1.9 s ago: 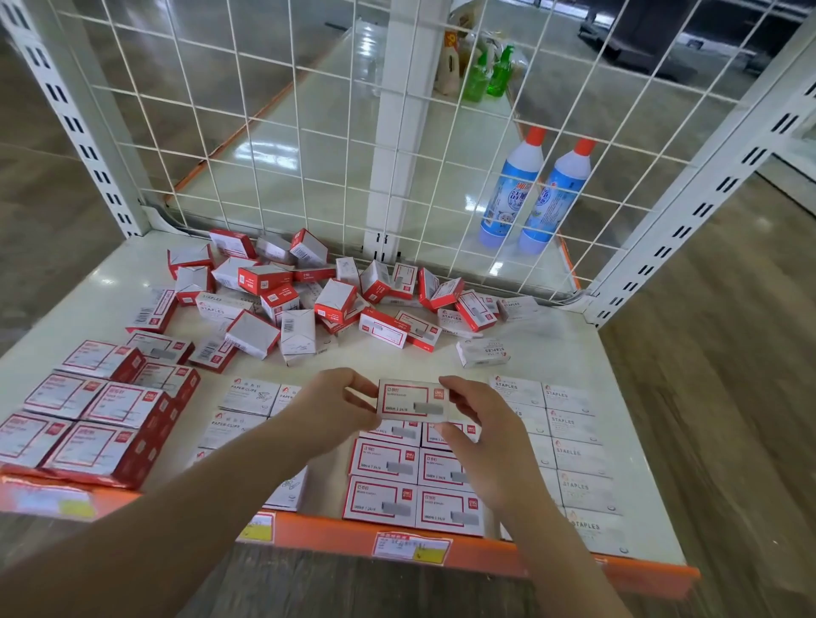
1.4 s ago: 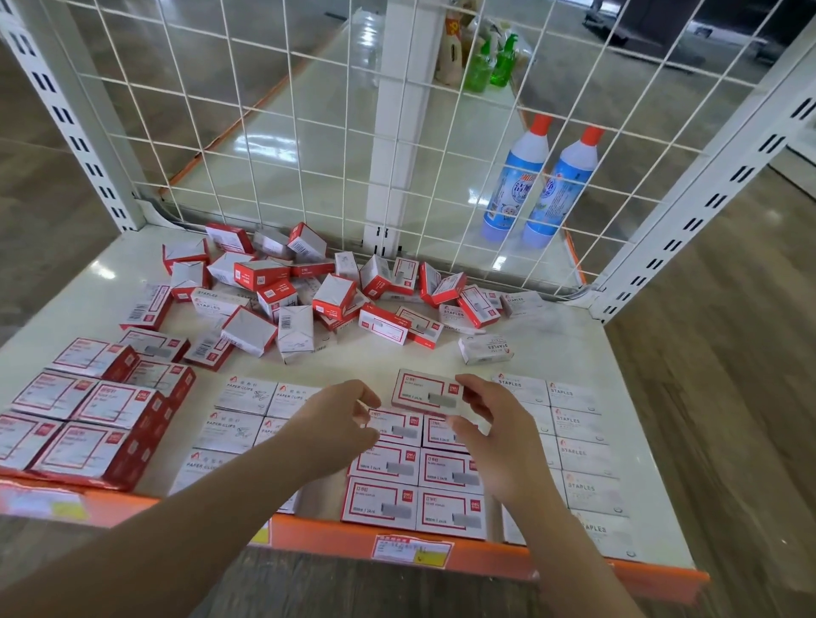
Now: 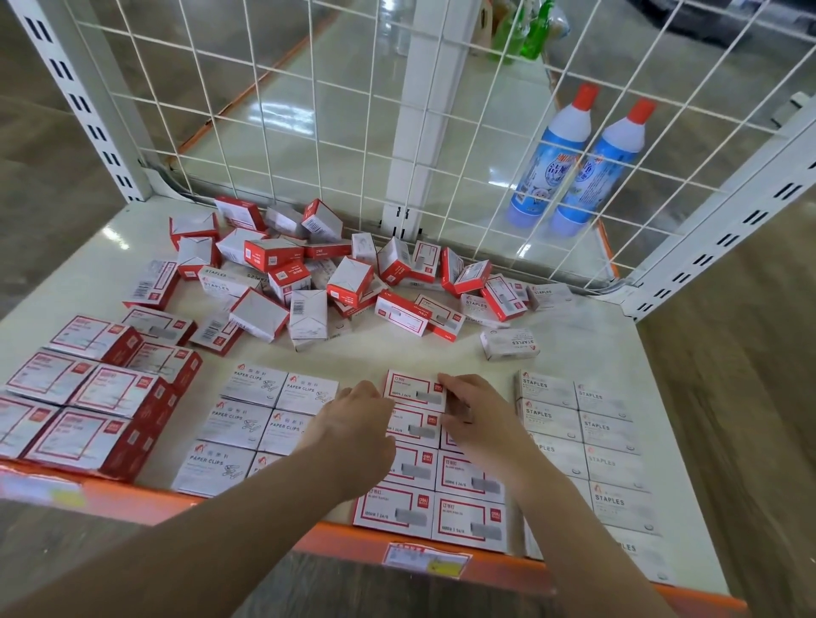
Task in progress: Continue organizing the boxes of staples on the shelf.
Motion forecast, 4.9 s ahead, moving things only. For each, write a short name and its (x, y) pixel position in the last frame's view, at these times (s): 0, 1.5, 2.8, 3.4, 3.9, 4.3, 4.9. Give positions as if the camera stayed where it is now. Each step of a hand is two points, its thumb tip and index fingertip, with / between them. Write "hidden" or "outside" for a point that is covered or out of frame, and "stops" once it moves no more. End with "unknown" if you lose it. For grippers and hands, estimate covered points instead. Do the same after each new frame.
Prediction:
red and white staple box: (403, 313) (403, 313) (403, 313) (403, 313) (403, 313) (416, 321) (422, 381)
left hand: (397, 420)/(404, 395) (396, 420)/(405, 386) (393, 419)/(403, 391) (402, 413)/(414, 364) (412, 396)/(414, 376) (399, 417)/(413, 372) (388, 364)/(393, 360)
right hand: (439, 405)/(432, 364) (457, 428)/(456, 398) (425, 417)/(430, 364) (443, 392)/(448, 353) (421, 320)/(424, 298) (442, 324)/(443, 314) (464, 377)/(451, 373)

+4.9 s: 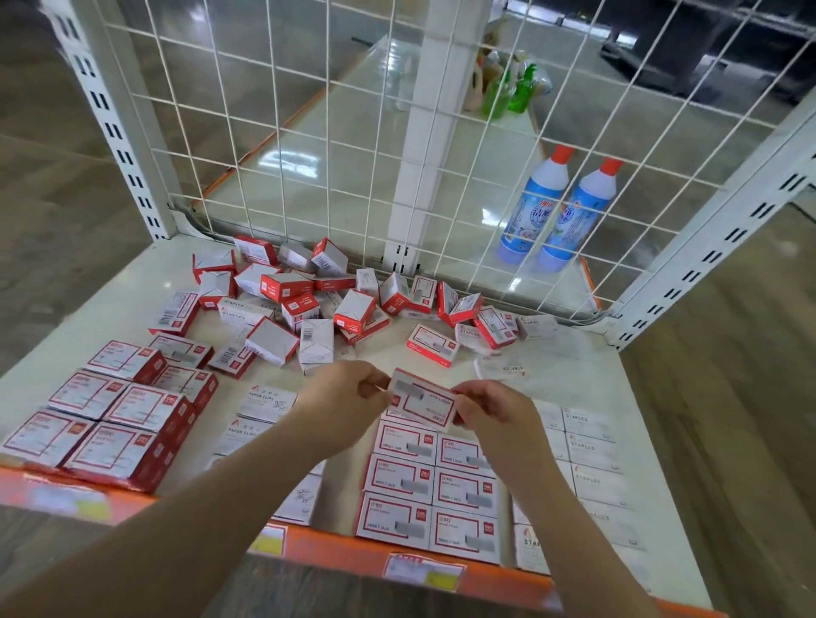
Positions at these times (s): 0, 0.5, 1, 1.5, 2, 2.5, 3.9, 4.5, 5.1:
red and white staple box: (421, 399) (433, 429) (438, 409) (439, 407) (458, 402) (469, 417) (461, 424) stops
red and white staple box: (432, 344) (432, 344) (432, 344) (432, 344) (432, 344) (432, 344) (430, 348) (452, 364) (449, 407)
left hand: (390, 384)/(394, 382) (409, 406)/(407, 398) (404, 418)/(408, 419) (405, 411)/(411, 398) (410, 413)/(417, 394) (428, 443)/(443, 395) (411, 414)/(419, 388) (393, 387)/(398, 382) (413, 408)/(417, 407)
right hand: (458, 396)/(446, 393) (439, 409)/(433, 397) (458, 402)/(462, 394) (451, 426)/(460, 387) (473, 426)/(480, 394) (489, 432)/(484, 407) (438, 357)/(448, 345) (455, 381)/(465, 362) (468, 427)/(462, 379)

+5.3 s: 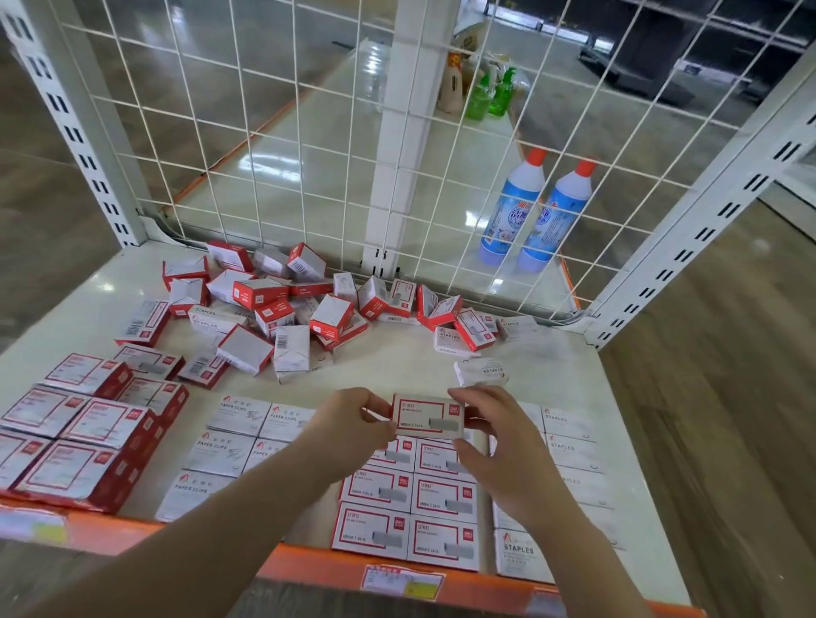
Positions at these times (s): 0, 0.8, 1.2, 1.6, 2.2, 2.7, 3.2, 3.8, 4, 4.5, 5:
red and white staple box: (427, 417) (417, 383) (395, 387) stops
white staple box: (481, 372) (481, 372) (481, 372) (481, 372) (481, 372) (472, 370) (460, 364) (451, 362) (438, 375) (420, 427) (434, 411)
left hand: (391, 422)/(394, 418) (363, 414)/(375, 392) (368, 414)/(380, 396) (376, 413)/(380, 385) (380, 415)/(382, 387) (414, 423)/(421, 377) (423, 421)/(425, 379) (393, 390)/(391, 368) (387, 375)/(388, 370) (402, 407)/(405, 415) (394, 438)/(401, 447)
right hand: (448, 431)/(441, 383) (432, 395)/(435, 361) (418, 390)/(409, 363) (420, 392)/(408, 368) (415, 389)/(407, 366) (479, 380)/(468, 366) (463, 375)/(469, 359) (461, 376)/(468, 356) (450, 392)/(456, 369) (437, 415)/(427, 384) (453, 403)/(448, 364)

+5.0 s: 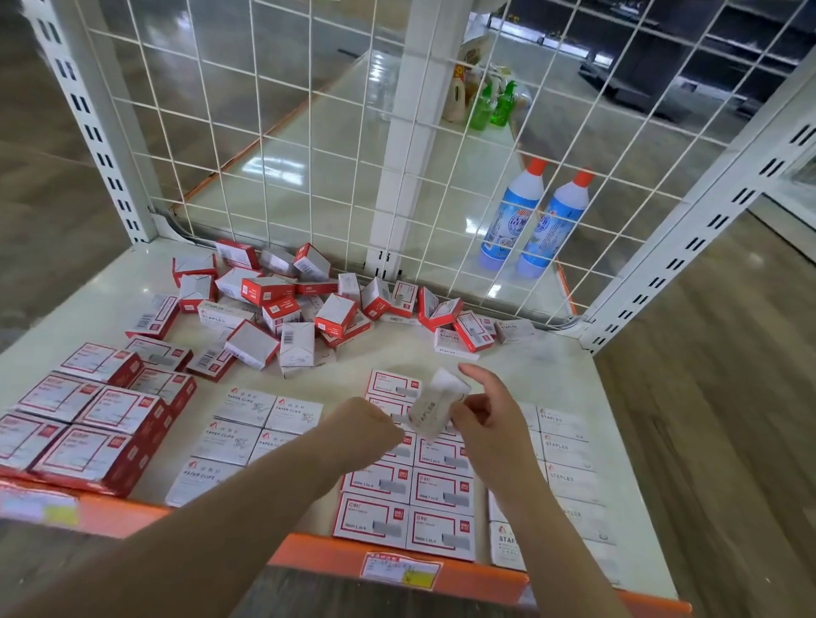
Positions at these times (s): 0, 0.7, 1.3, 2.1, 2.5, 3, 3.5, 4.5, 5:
white staple box: (436, 404) (420, 411) (467, 424) (551, 385) (544, 380) (534, 381) (537, 379) (512, 379) (512, 379)
red and white staple box: (473, 331) (473, 331) (473, 331) (473, 331) (473, 331) (473, 331) (473, 331) (477, 331) (484, 355)
left hand: (396, 432)/(402, 441) (381, 418)/(394, 413) (419, 421)/(426, 412) (501, 439)/(499, 395) (503, 426)/(503, 397) (499, 423)/(497, 407) (497, 414)/(496, 389) (420, 401)/(421, 372) (409, 388)/(406, 369)
right hand: (453, 399)/(449, 362) (442, 429)/(445, 391) (479, 447)/(478, 410) (550, 408)/(543, 378) (539, 398)/(528, 380) (538, 411)/(522, 378) (537, 404)/(525, 372) (474, 342)/(484, 344) (492, 370)/(494, 375)

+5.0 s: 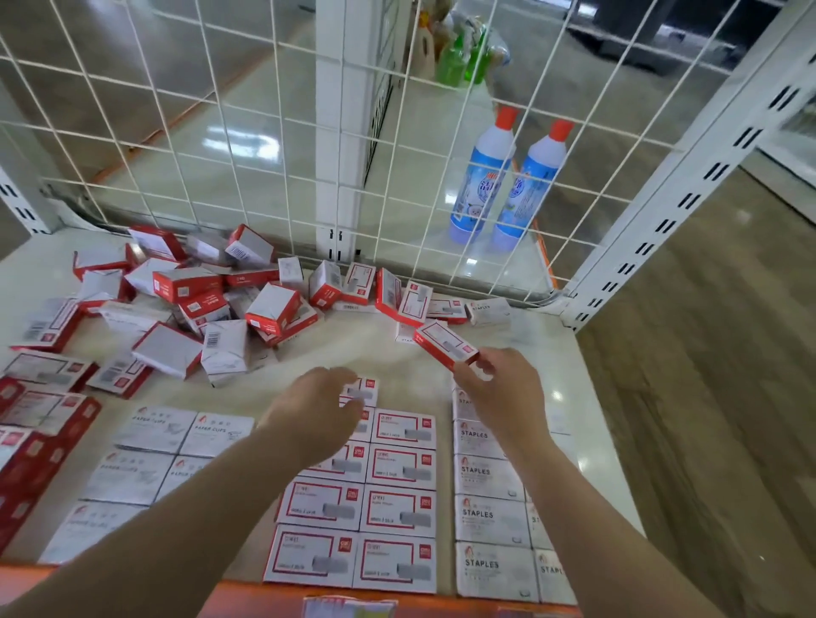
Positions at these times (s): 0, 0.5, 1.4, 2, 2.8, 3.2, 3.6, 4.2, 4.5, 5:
red and white staple box: (446, 345) (360, 386) (359, 425) (410, 402) (400, 393) stops
left hand: (359, 391)/(358, 367) (312, 379)/(331, 383) (318, 414)/(330, 423) (338, 416)/(344, 413) (352, 421)/(358, 377) (372, 417)/(380, 368) (384, 406)/(395, 372) (382, 408)/(392, 374) (381, 411)/(392, 374) (374, 417)/(393, 375)
right hand: (457, 362)/(460, 367) (383, 412)/(388, 368) (371, 442)/(386, 397) (434, 416)/(438, 372) (424, 391)/(420, 382) (420, 392)/(419, 397) (425, 340)/(431, 334) (394, 306)/(424, 328) (403, 311)/(422, 322) (412, 327)/(425, 340)

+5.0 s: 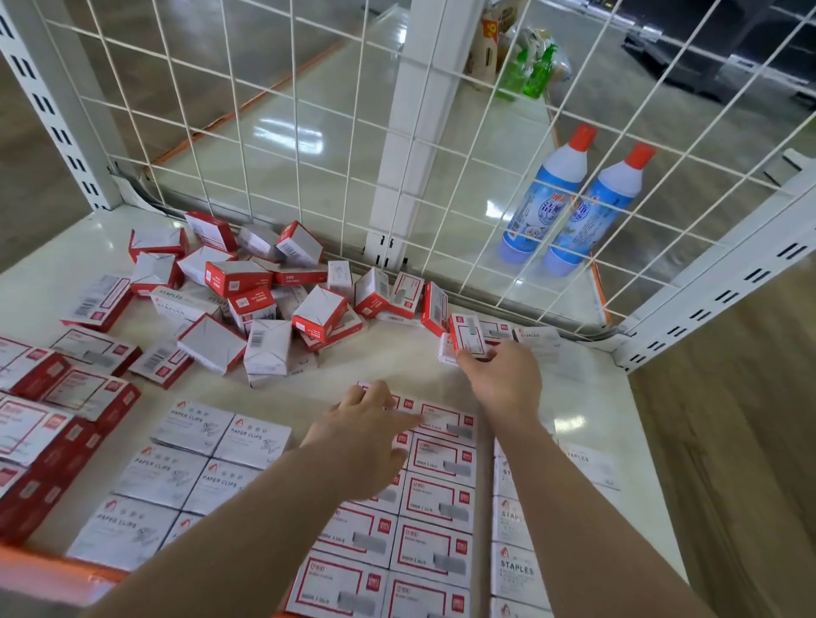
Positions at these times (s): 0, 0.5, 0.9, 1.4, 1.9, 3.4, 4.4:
red and white staple box: (468, 336) (457, 386) (400, 460) (401, 519) (436, 461) (429, 384) (391, 373)
left hand: (413, 443)/(436, 399) (376, 420)/(382, 403) (379, 408)/(371, 438) (398, 461)/(386, 477) (377, 467)/(384, 461) (368, 422)/(371, 382) (382, 398)/(375, 366)
right hand: (457, 348)/(469, 363) (448, 401)/(471, 406) (391, 481)/(429, 472) (421, 482)/(417, 445) (455, 458)/(481, 431) (444, 404)/(449, 378) (425, 384)/(420, 356)

